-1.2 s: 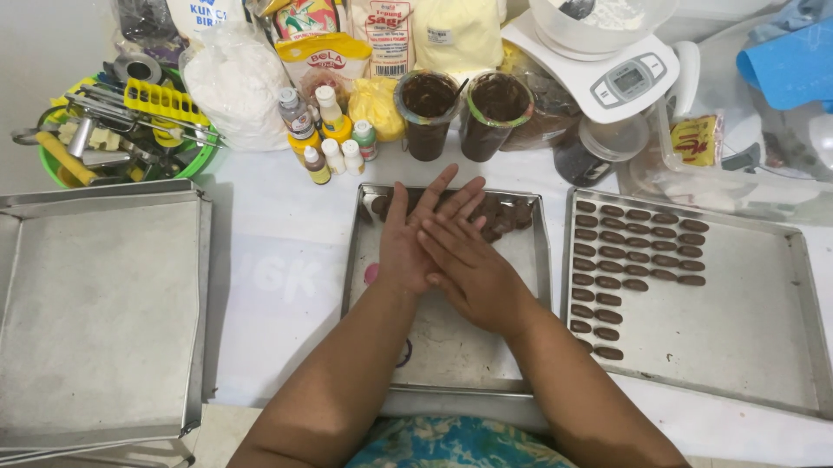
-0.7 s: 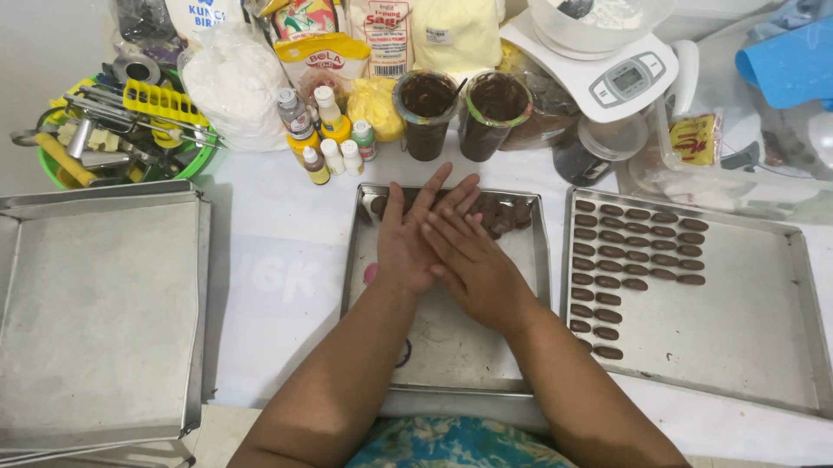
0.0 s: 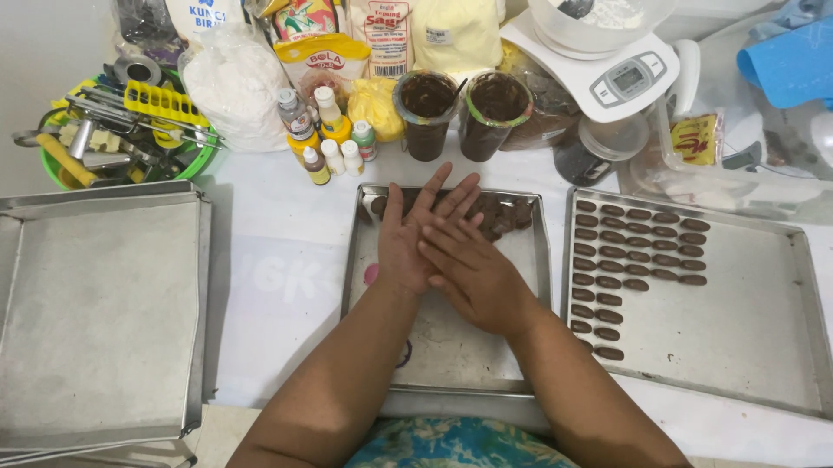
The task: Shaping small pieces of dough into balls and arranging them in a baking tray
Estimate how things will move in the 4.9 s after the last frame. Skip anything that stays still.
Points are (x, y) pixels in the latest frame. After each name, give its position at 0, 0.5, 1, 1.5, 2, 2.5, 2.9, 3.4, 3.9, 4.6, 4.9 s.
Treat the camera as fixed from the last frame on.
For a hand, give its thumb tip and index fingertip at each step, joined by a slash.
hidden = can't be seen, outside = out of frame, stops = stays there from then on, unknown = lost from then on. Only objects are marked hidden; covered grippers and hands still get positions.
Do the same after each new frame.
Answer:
right hand: (427, 279)/(415, 245) (425, 281)/(414, 239) (422, 284)/(412, 240) (423, 285)/(409, 244) (423, 281)/(411, 240) (428, 274)/(416, 234) (423, 277)/(413, 236) (428, 270)/(418, 229) (432, 265)/(423, 223) (426, 279)/(414, 240) (437, 259)/(430, 221)

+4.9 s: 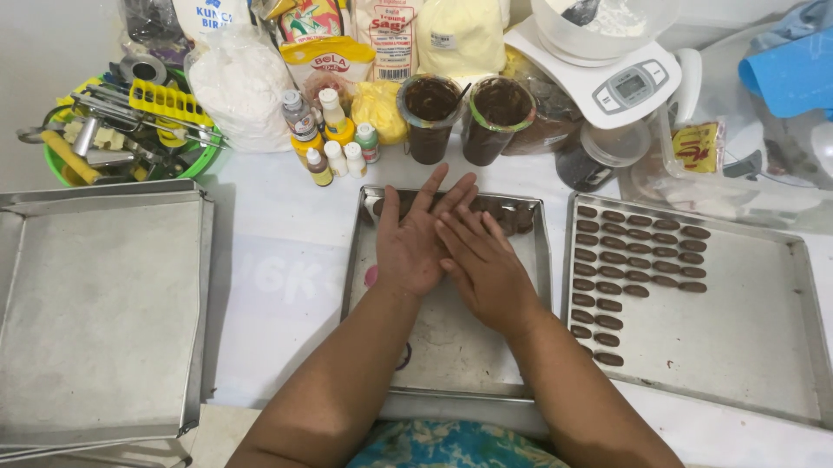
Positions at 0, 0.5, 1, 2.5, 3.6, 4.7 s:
right hand: (440, 262)/(433, 223) (435, 270)/(425, 232) (430, 280)/(419, 240) (429, 282)/(420, 242) (434, 270)/(427, 234) (432, 282)/(417, 247)

